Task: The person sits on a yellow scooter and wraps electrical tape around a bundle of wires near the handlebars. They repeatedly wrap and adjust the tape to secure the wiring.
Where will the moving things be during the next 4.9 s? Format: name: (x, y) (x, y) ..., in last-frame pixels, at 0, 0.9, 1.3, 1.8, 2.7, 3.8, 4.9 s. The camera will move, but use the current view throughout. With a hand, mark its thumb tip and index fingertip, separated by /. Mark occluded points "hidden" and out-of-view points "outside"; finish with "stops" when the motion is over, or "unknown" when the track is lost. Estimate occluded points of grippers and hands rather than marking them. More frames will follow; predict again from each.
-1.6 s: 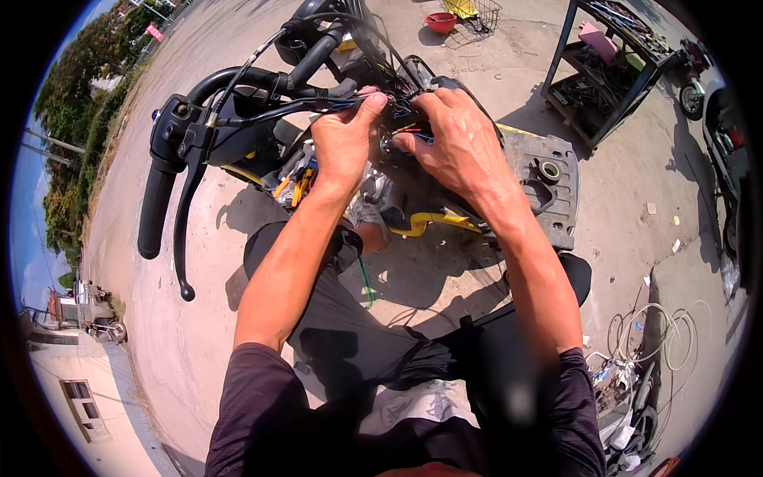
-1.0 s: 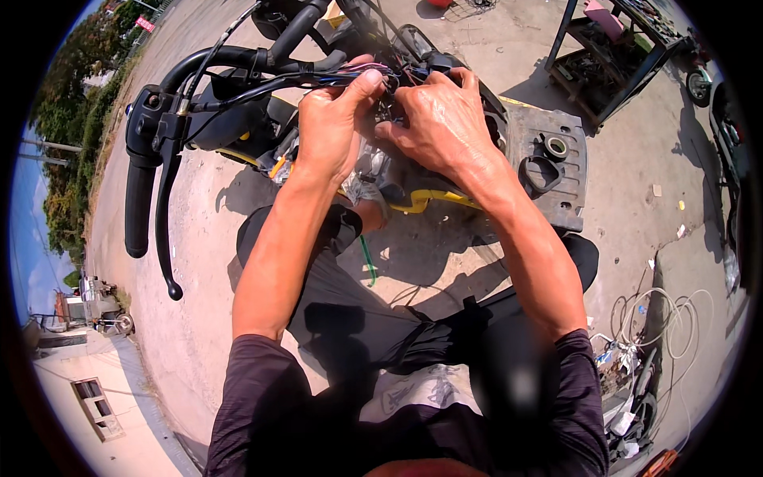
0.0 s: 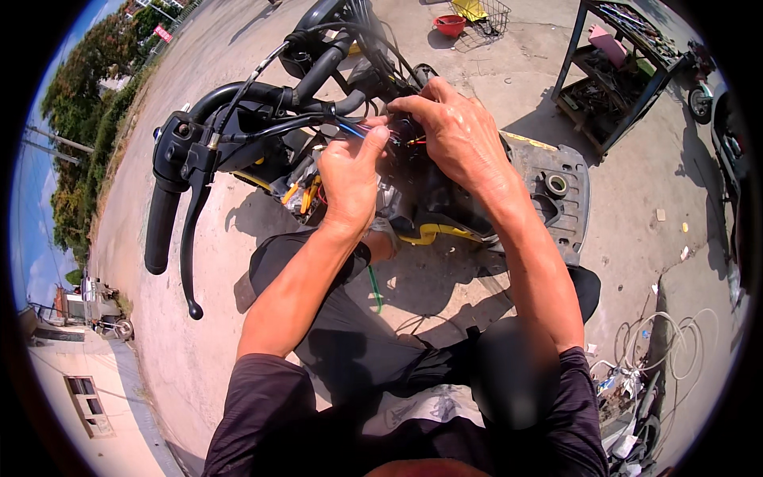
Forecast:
bundle of colored wires: (361, 131) (359, 136) (361, 134) (360, 136) (361, 139) (348, 144) (364, 120)
left hand: (384, 127)/(385, 120) (372, 128)/(375, 126) (374, 126)/(382, 126) (371, 131)/(387, 132) (372, 139)/(378, 141) (357, 140)/(364, 140) (380, 128)/(387, 131)
right hand: (425, 117)/(401, 105) (428, 118)/(431, 110) (402, 108)/(415, 98) (437, 106)/(446, 95) (430, 110)/(439, 92) (445, 108)/(435, 97) (391, 138)/(384, 109)

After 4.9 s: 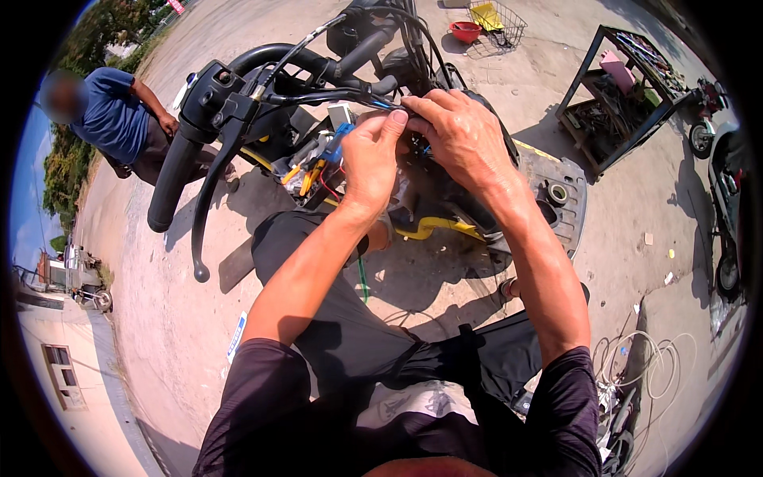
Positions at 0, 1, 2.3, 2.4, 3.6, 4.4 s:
black electrical tape roll: (558, 193) (554, 191) (425, 145) (425, 146) (401, 87) (406, 92)
left hand: (403, 116)/(407, 121) (384, 108)/(373, 99) (402, 138)/(401, 129) (401, 137)/(399, 129) (401, 109)/(402, 105) (391, 105)/(393, 98)
right hand: (414, 126)/(411, 99) (558, 202)/(556, 193) (435, 172)/(437, 156) (434, 172)/(438, 157) (422, 94)/(421, 74) (401, 114)/(413, 95)

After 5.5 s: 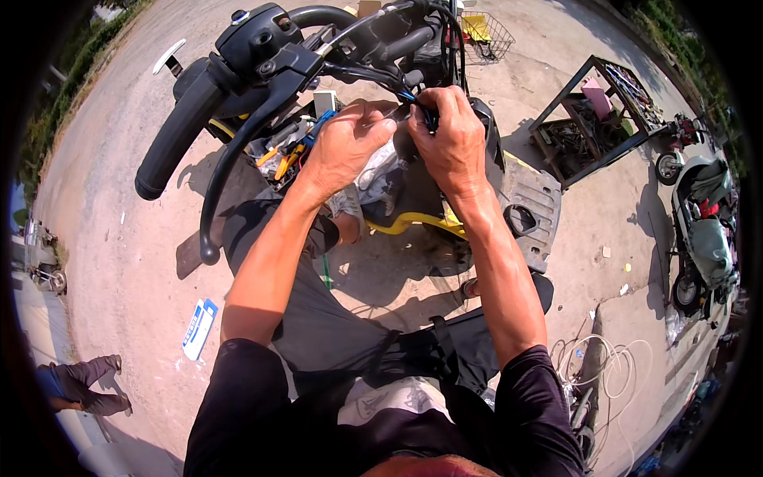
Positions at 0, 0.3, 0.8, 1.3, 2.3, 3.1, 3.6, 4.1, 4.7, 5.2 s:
black electrical tape roll: (397, 117) (414, 116) (433, 101) (435, 96) (432, 106) (388, 108) (398, 130) (433, 101) (438, 94) (416, 93)
left hand: (393, 123)/(386, 121) (397, 120)/(400, 105) (408, 105)/(406, 101) (407, 104)/(410, 103) (414, 105)/(409, 98) (403, 121)/(397, 106) (417, 155)/(398, 136) (413, 118)/(397, 107) (411, 104)/(409, 104) (414, 119)/(409, 108)
right hand: (415, 110)/(424, 100) (417, 123)/(421, 99) (419, 108)/(429, 91) (435, 105)/(444, 79) (426, 115)/(444, 113) (421, 133)/(424, 120) (422, 131)/(425, 120) (428, 133)/(453, 89) (430, 96)/(446, 78) (420, 104)/(428, 86)

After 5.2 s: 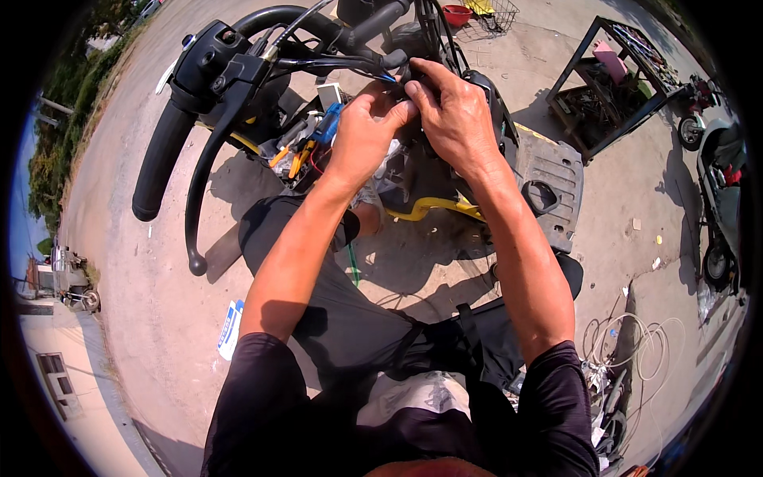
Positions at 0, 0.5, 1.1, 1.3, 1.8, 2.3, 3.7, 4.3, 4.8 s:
black electrical tape roll: (407, 74) (372, 105) (418, 79) (415, 80) (423, 60) (395, 101) (405, 80) (430, 70) (384, 93)
bundle of colored wires: (391, 81) (392, 83) (385, 75) (381, 76) (389, 72) (396, 80) (375, 70) (390, 74) (399, 74)
left hand: (409, 101)/(404, 91) (384, 113)/(374, 106) (379, 102)/(385, 82) (382, 84)/(389, 76) (389, 79)/(397, 69) (392, 96)/(392, 81) (378, 95)/(380, 80) (398, 79)/(402, 80) (388, 95)/(393, 86)
right hand: (412, 85)/(418, 65) (406, 101)/(413, 85) (407, 103)/(422, 58) (403, 105)/(418, 64) (420, 82)/(435, 45) (415, 79)/(421, 68) (391, 100)/(416, 58) (414, 77)/(439, 60) (405, 79)/(414, 86)

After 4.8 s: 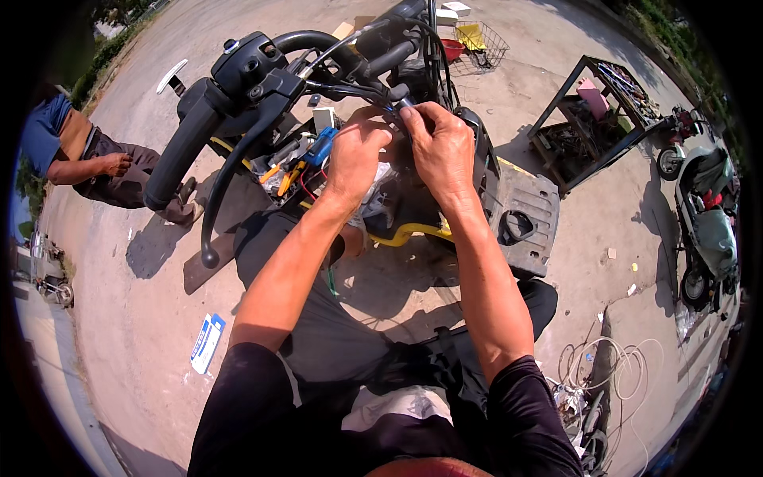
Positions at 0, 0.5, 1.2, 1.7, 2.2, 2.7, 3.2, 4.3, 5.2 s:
black electrical tape roll: (384, 122) (361, 123) (422, 112) (419, 108) (405, 106) (376, 121) (412, 143) (409, 112) (372, 136)
bundle of colored wires: (399, 105) (387, 113) (389, 105) (386, 108) (387, 113) (399, 122) (396, 120) (392, 124) (400, 126)
left hand: (388, 123)/(392, 115) (382, 139)/(371, 125) (390, 117)/(397, 111) (395, 116)/(393, 108) (390, 128)/(383, 105) (386, 127)/(383, 117) (413, 165)/(411, 146) (395, 134)/(396, 110) (397, 148)/(380, 130)
right hand: (405, 110)/(411, 117) (404, 130)/(406, 119) (408, 125)/(432, 97) (413, 117)/(429, 99) (409, 118)/(421, 107) (409, 140)/(409, 127) (412, 141)/(413, 123) (421, 120)/(428, 105) (411, 144)/(416, 132)

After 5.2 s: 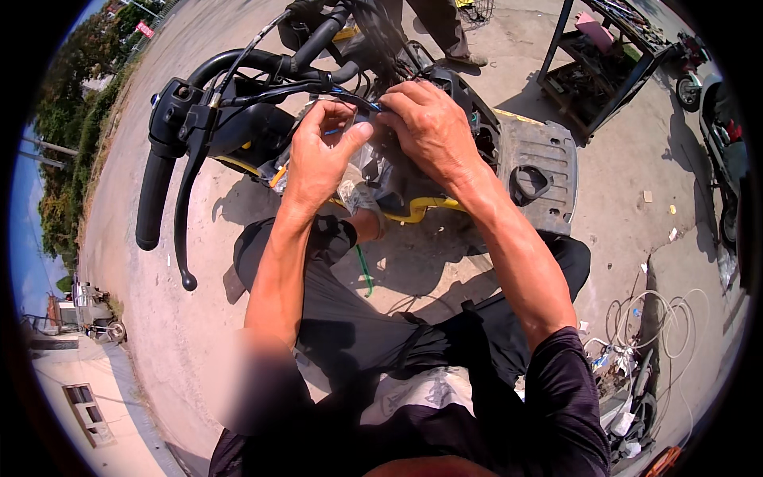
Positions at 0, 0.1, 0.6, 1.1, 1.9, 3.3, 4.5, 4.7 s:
black electrical tape roll: (342, 123) (346, 129) (392, 89) (381, 78) (380, 89) (403, 87) (385, 88) (379, 86)
bundle of colored wires: (367, 105) (368, 104) (357, 91) (356, 93) (361, 103) (364, 91) (361, 101) (368, 101)
left hand: (369, 128)/(351, 114) (371, 136)/(352, 118) (374, 113)/(371, 102) (372, 101)/(366, 92) (369, 115)/(357, 104) (385, 108)/(376, 92) (375, 113)/(377, 95) (377, 125)/(366, 105)
right hand: (384, 119)/(386, 107) (384, 118)/(387, 106) (389, 116)/(400, 72) (382, 89)/(400, 64) (385, 113)/(383, 84) (398, 106)/(403, 75) (389, 124)/(394, 70) (395, 119)/(402, 82)

